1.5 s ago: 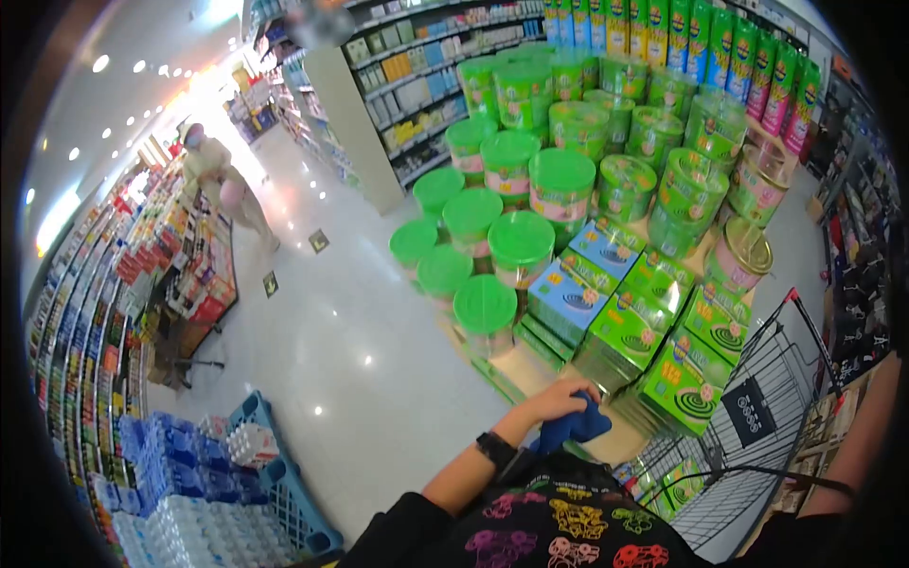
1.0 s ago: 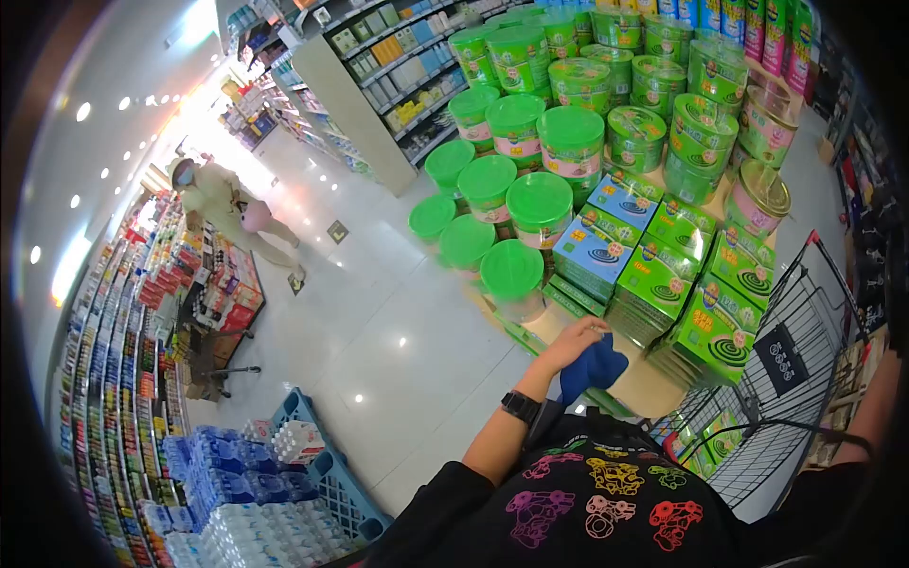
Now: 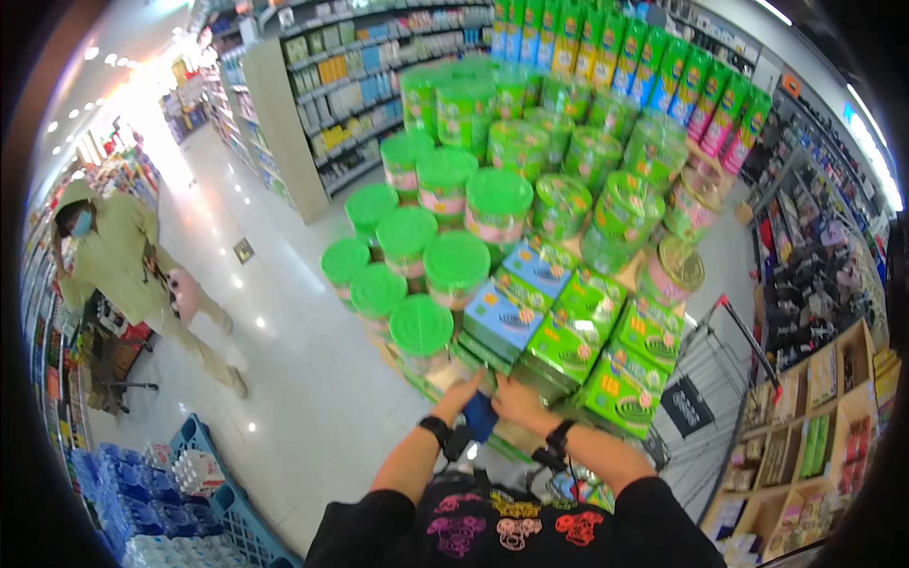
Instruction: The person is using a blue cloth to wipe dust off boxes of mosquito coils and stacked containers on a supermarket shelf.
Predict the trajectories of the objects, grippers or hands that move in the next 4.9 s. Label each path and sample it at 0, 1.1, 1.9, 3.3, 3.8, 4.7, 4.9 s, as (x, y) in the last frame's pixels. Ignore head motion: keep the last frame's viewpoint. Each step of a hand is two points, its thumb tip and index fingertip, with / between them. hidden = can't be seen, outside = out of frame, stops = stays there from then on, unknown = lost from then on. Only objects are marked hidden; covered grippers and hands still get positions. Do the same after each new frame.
blue cloth: (479, 416) (474, 454) (507, 422) (496, 376) (560, 362) (742, 478) (741, 504)
green and blue mosquito coil box: (476, 365) (499, 414) (575, 429) (571, 404) (608, 407) (750, 520) (763, 524)
left hand: (480, 373)/(469, 387) (492, 421)/(490, 427) (503, 409)/(490, 381) (552, 418)/(526, 374) (588, 430)/(583, 387) (708, 518)/(737, 496) (708, 532)/(738, 512)
right hand: (495, 401)/(502, 376) (530, 434)/(543, 414) (593, 444)/(593, 419) (562, 447)/(568, 431) (595, 445)/(609, 422) (719, 539)/(739, 526) (734, 540)/(751, 529)

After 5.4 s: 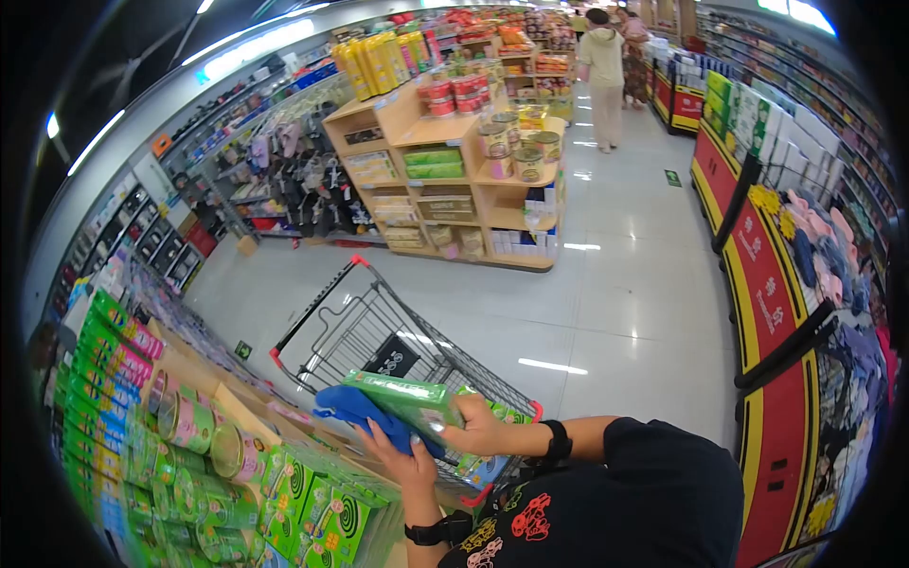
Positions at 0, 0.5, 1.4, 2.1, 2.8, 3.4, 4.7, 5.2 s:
blue cloth: (366, 416) (372, 421) (379, 386) (393, 380) (436, 404) (472, 460) (456, 451) (451, 443)
green and blue mosquito coil box: (408, 402) (415, 407) (421, 405) (399, 386) (438, 375) (464, 436) (452, 445) (444, 438)
left hand: (413, 437)/(365, 420) (365, 425)/(339, 408) (378, 427)/(381, 403) (424, 422)/(420, 381) (422, 420)/(430, 406) (450, 453)/(456, 447) (441, 451)/(441, 462) (440, 446)/(437, 451)
right hand: (437, 431)/(422, 402) (436, 404)/(423, 391) (432, 395)/(431, 339) (422, 384)/(406, 370) (450, 374)/(440, 356) (457, 415)/(453, 415) (448, 431)/(451, 435) (451, 431)/(452, 435)

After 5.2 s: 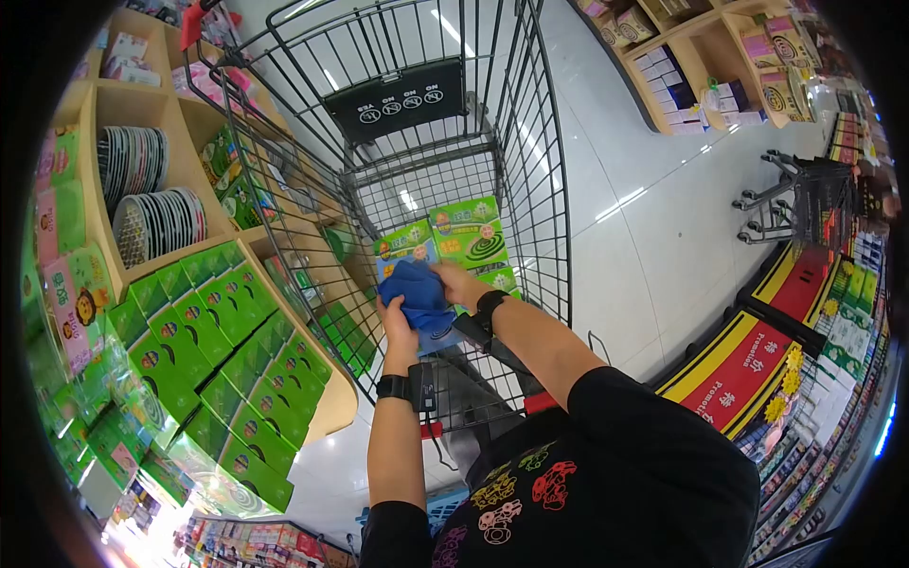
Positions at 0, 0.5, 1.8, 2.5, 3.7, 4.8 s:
blue cloth: (418, 295) (435, 319) (294, 516) (281, 492) (298, 466) outside
green and blue mosquito coil box: (232, 431) (232, 431) (232, 431) (228, 439) (246, 462) (323, 543)
left hand: (401, 296)/(390, 288) (423, 318)/(407, 305) (248, 483)/(234, 476) (226, 457)/(235, 450) (265, 484)/(248, 474) outside/(326, 563)
right hand: (427, 262)/(423, 264) (447, 287)/(455, 279) (291, 514)/(260, 503) (274, 492)/(230, 469) (284, 470)/(261, 435) outside

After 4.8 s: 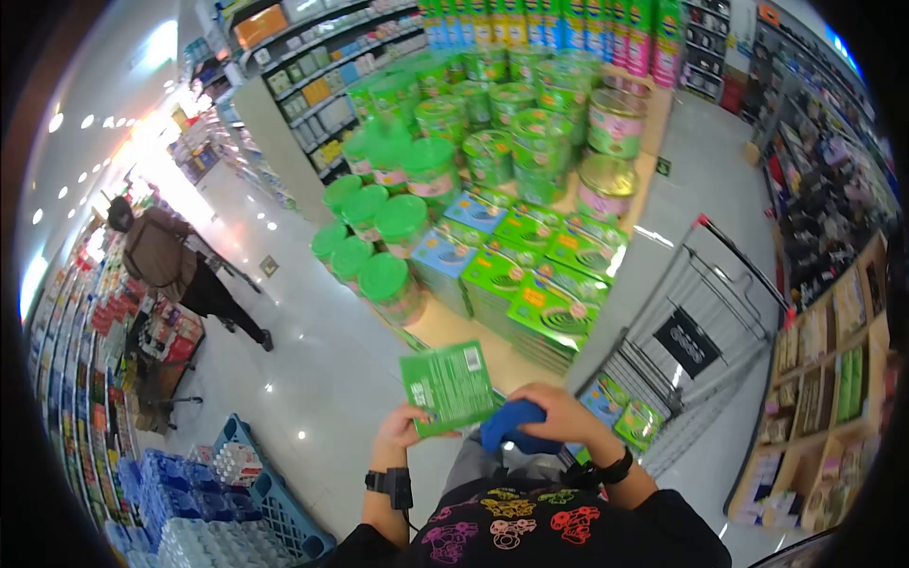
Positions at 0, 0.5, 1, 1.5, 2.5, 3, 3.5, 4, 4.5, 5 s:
blue cloth: (517, 427) (707, 469) (699, 526) (695, 537) (702, 516) (668, 512) (701, 521) (702, 507) (699, 510) (702, 525)
green and blue mosquito coil box: (449, 388) (605, 407) (669, 442) (677, 444) (721, 468) (722, 469) (687, 464) (683, 502) (675, 505) (639, 506)
left hand: (424, 416)/(445, 390) (550, 397)/(584, 391) (657, 433)/(679, 424) (667, 437)/(683, 433) (692, 483)/(722, 450) (722, 476)/(752, 414) (703, 433)/(715, 437) (714, 488)/(728, 460) (708, 493)/(722, 465) (671, 507)/(691, 471)
right hand: (524, 427)/(514, 400) (705, 470)/(738, 442) (708, 519)/(738, 496) (693, 530)/(725, 508) (732, 500)/(731, 483) (707, 484)/(687, 469) (726, 502)/(722, 487) (719, 492)/(730, 486) (708, 499)/(725, 491) (712, 512)/(722, 500)

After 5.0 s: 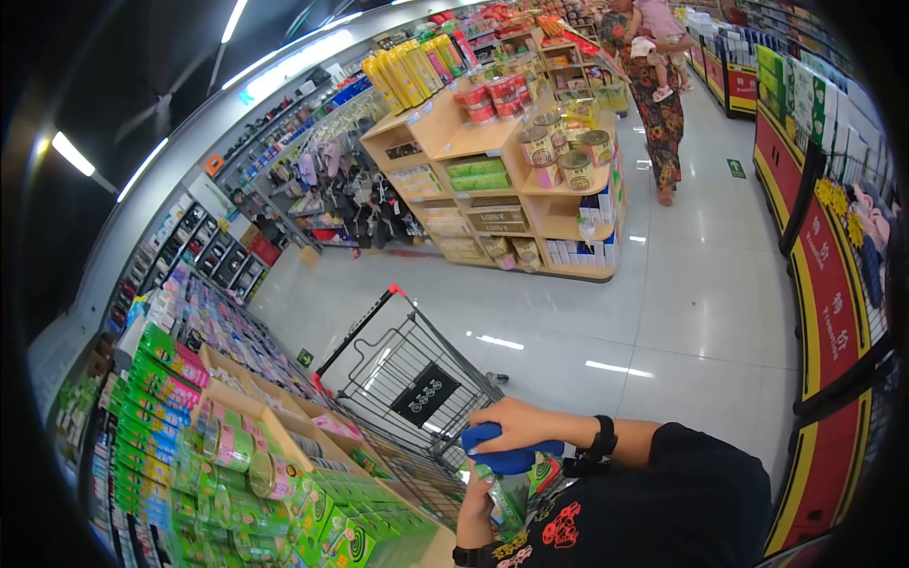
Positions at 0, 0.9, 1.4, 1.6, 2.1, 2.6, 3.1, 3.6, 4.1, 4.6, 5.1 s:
blue cloth: (504, 449) (509, 434) (525, 430) (528, 452) (473, 440) (366, 461) (358, 469) (397, 472) (358, 505) (352, 496) (403, 497)
green and blue mosquito coil box: (501, 500) (499, 484) (480, 471) (463, 469) (430, 457) (376, 490) (370, 483) (385, 466) (360, 480) (371, 506) (403, 521)
left hand: (490, 480)/(478, 443) (510, 483)/(483, 432) (434, 481)/(454, 432) (406, 474)/(443, 431) (408, 464)/(411, 453) (355, 494)/(354, 484) (348, 488)/(346, 476) (358, 471)/(357, 457) (327, 485)/(355, 464) (343, 502)/(367, 482) (387, 521)/(409, 506)
right hand: (482, 450)/(479, 432) (499, 433)/(495, 414) (506, 420)/(493, 405) (496, 433)/(485, 427) (453, 432)/(449, 416) (385, 481)/(356, 464) (366, 488)/(344, 459) (380, 482)/(379, 455) (380, 522)/(346, 511) (366, 509)/(342, 497) (393, 487)/(383, 480)

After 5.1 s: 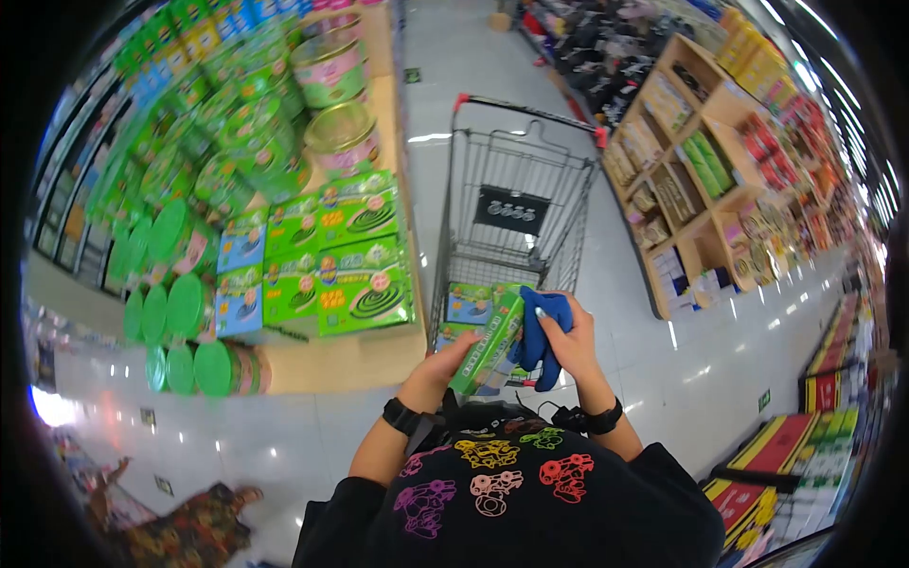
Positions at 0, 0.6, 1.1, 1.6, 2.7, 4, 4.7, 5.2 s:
blue cloth: (544, 334) (538, 391) (567, 480) (612, 494) (666, 411) (516, 380) (559, 347) (551, 434)
green and blue mosquito coil box: (490, 344) (486, 419) (516, 495) (549, 487) (599, 412) (497, 348) (521, 367) (555, 393)
left hand: (484, 331)/(505, 332) (465, 409)/(489, 406) (497, 494)/(524, 479) (495, 500)/(515, 478) (605, 396)/(612, 377) (484, 340)/(467, 344) (549, 349)/(533, 326) (548, 436)/(536, 423)
right hand: (545, 315)/(541, 297) (529, 394)/(519, 374) (555, 490)/(530, 475) (597, 496)/(596, 481) (661, 426)/(662, 420) (498, 364)/(500, 363) (574, 344)/(562, 311) (559, 427)/(553, 403)

